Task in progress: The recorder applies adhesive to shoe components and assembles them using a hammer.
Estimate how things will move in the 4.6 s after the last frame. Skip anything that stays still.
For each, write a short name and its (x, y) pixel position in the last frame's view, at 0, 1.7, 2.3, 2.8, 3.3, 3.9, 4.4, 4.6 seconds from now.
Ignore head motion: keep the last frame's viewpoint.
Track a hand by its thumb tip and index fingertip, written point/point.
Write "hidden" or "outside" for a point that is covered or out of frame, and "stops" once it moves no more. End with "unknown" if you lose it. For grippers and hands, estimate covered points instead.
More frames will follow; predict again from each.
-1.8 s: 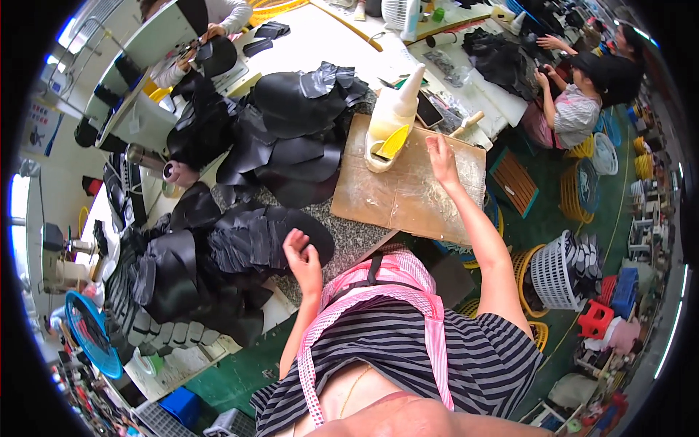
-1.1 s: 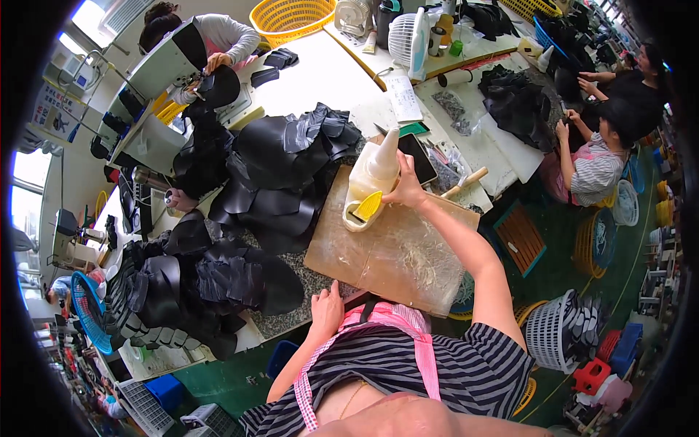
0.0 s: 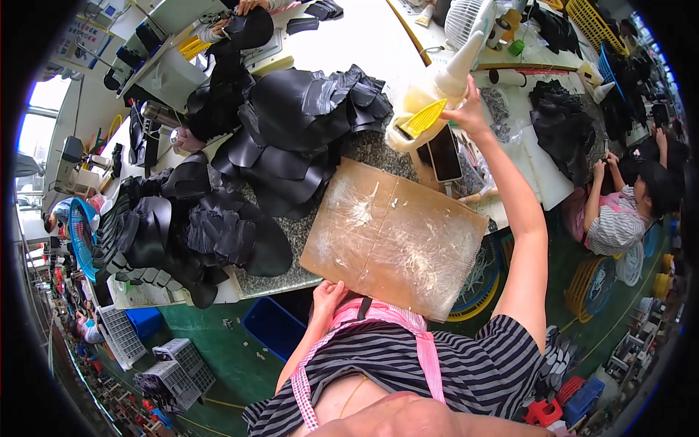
glue-stained brown board: (393, 238) (456, 336) (457, 308) (440, 306) (458, 308) (468, 310) stops
left hand: (341, 282)/(341, 280) (370, 291)/(392, 275) (326, 269)/(337, 263) (335, 263)/(345, 259) (348, 268)/(360, 264) (349, 270)/(368, 273) (351, 272)/(365, 273) (355, 271)/(369, 273)
right hand: (436, 112)/(462, 72) (432, 371)/(428, 363) (435, 325)/(431, 325) (407, 313)/(406, 313) (432, 303)/(437, 308) (353, 295)/(355, 291) (346, 309)/(341, 304) (345, 323)/(342, 318)

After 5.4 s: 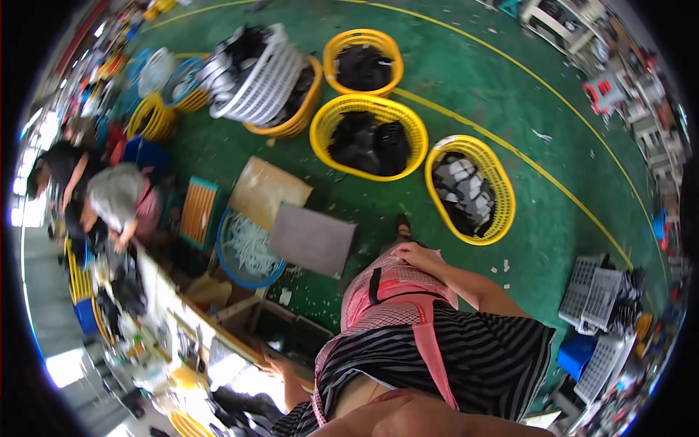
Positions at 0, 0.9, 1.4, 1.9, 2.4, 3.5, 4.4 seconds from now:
left hand: (272, 354)/(265, 351) (297, 178)/(297, 176) (371, 133)/(370, 132) (425, 109)/(423, 110) (403, 110)/(401, 113) outside outside
right hand: (395, 253)/(392, 255) (433, 250)/(431, 250) (441, 235)/(440, 236) (500, 149)/(495, 149) (477, 56)/(473, 57) outside outside

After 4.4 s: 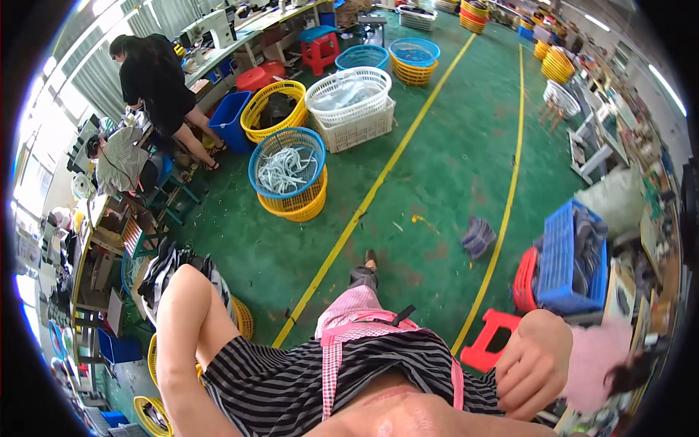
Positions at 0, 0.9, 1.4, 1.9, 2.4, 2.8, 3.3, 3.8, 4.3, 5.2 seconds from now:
oval blue plastic basket: (363, 59) (363, 59) (363, 59) (363, 59) (367, 58) (375, 42) (409, 20) (461, 103) (511, 228) outside
round blue plastic basket: (414, 51) (414, 51) (414, 51) (414, 51) (415, 50) (427, 43) (438, 46) (397, 46) (296, 120) (256, 397)
left hand: outside (413, 43)/(411, 37) (396, 67)/(391, 64) (385, 75)/(385, 80) (375, 74)/(377, 76) (376, 54)/(377, 56) (428, 42)/(425, 44) (507, 142)/(511, 143) (536, 232)/(528, 228) (470, 422)/(462, 420)
right hand: (520, 417)/(515, 408) (473, 76)/(472, 78) (444, 81)/(443, 83) (443, 73)/(445, 77) (440, 67)/(441, 70) (451, 57)/(450, 60) (452, 55)/(450, 58) (418, 52)/(418, 54) (353, 100)/(357, 98) (268, 363)/(267, 357)

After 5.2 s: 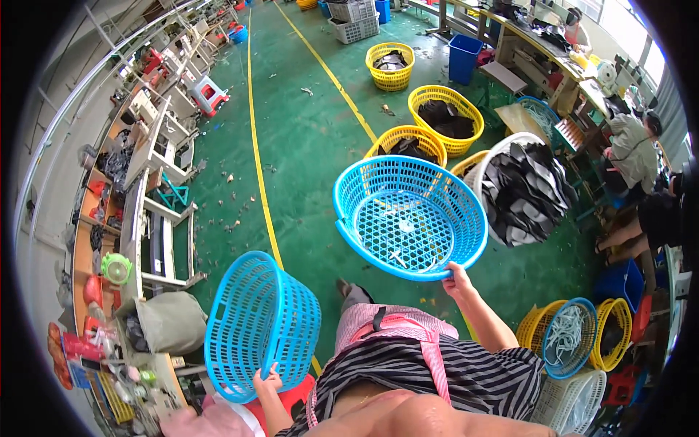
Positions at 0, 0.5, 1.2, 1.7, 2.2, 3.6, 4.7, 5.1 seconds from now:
oval blue plastic basket: (260, 326) (245, 222) (280, 89) (346, 24) (428, 6) (494, 21) stops
round blue plastic basket: (410, 219) (395, 153) (413, 79) (440, 51) (478, 34) (463, 19) stops
left hand: (262, 366)/(270, 362) (230, 247)/(232, 252) (262, 121)/(255, 123) (323, 36)/(326, 40) (410, 7)/(412, 10) (441, 16)/(435, 24) (458, 29)/(455, 39) (492, 68)/(488, 70)
right hand: (445, 266)/(451, 269) (408, 191)/(410, 193) (410, 102)/(413, 105) (425, 71)/(427, 73) (457, 51)/(461, 55) (490, 33)/(503, 38) (500, 30)/(507, 32) (532, 40)/(531, 36)

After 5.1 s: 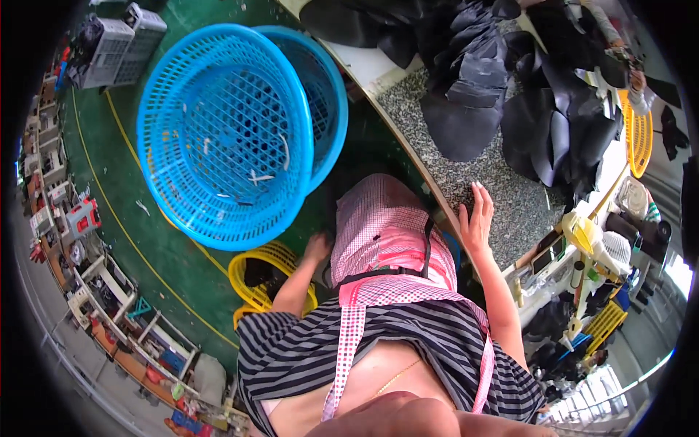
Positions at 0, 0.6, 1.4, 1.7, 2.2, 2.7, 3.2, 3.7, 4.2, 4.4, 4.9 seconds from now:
oval blue plastic basket: (317, 107) (317, 107) (317, 107) (317, 107) (317, 107) (335, 105) (227, 197) (214, 230) (236, 285) (257, 295) (264, 299)
round blue plastic basket: (225, 137) (225, 137) (225, 137) (225, 137) (225, 137) (229, 145) (222, 139) (214, 82) (219, 118) (224, 132) (267, 137)
grey-topped stool: hidden (316, 262) (378, 179) (373, 179) hidden hidden hidden hidden hidden hidden hidden
left hand: (330, 241)/(325, 233) (349, 253)/(347, 251) (387, 178)/(372, 172) (377, 200)/(369, 202) (323, 213)/(314, 197) (276, 193)/(281, 185) (279, 175)/(281, 167) (239, 248)/(243, 247) (260, 274)/(259, 262) (273, 282)/(271, 271) (279, 287)/(275, 279)
right hand: (467, 206)/(477, 185) (468, 225)/(471, 208) (451, 285)/(455, 274) (455, 247)/(458, 235) (420, 211)/(422, 194) (311, 141)/(317, 126) (319, 128)/(309, 104) (345, 92)/(334, 62) (313, 115)/(301, 89) (303, 129)/(296, 116) (336, 146)/(337, 133)

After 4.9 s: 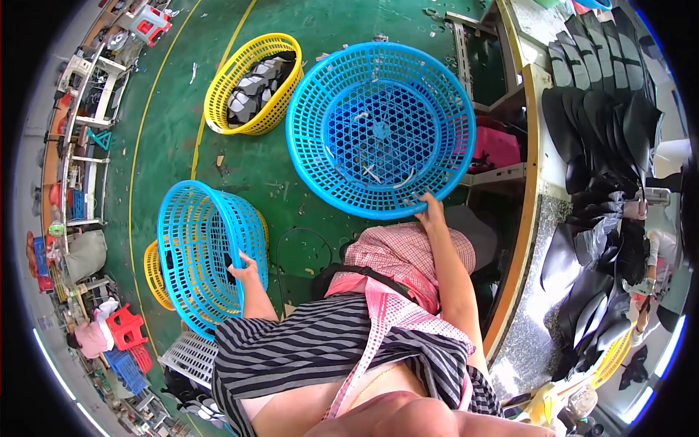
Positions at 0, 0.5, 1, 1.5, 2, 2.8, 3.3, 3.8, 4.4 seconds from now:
round blue plastic basket: (380, 130) (379, 131) (381, 132) (382, 132) (377, 133) (412, 142) (422, 138) stops
left hand: (230, 260)/(233, 250) (221, 260)/(232, 250) (212, 261)/(224, 242) (322, 190)/(330, 192) (266, 411)/(274, 401) (300, 151)/(303, 150) (500, 182)/(478, 183) (539, 290)/(533, 287) (534, 299)/(537, 303)
right hand: (420, 196)/(425, 187) (449, 193)/(435, 193) (456, 195)/(441, 194) (438, 196)/(435, 196) (429, 202)/(435, 196) (423, 213)/(438, 216) (465, 352)/(465, 350) (483, 400)/(488, 398) (518, 364)/(522, 360)

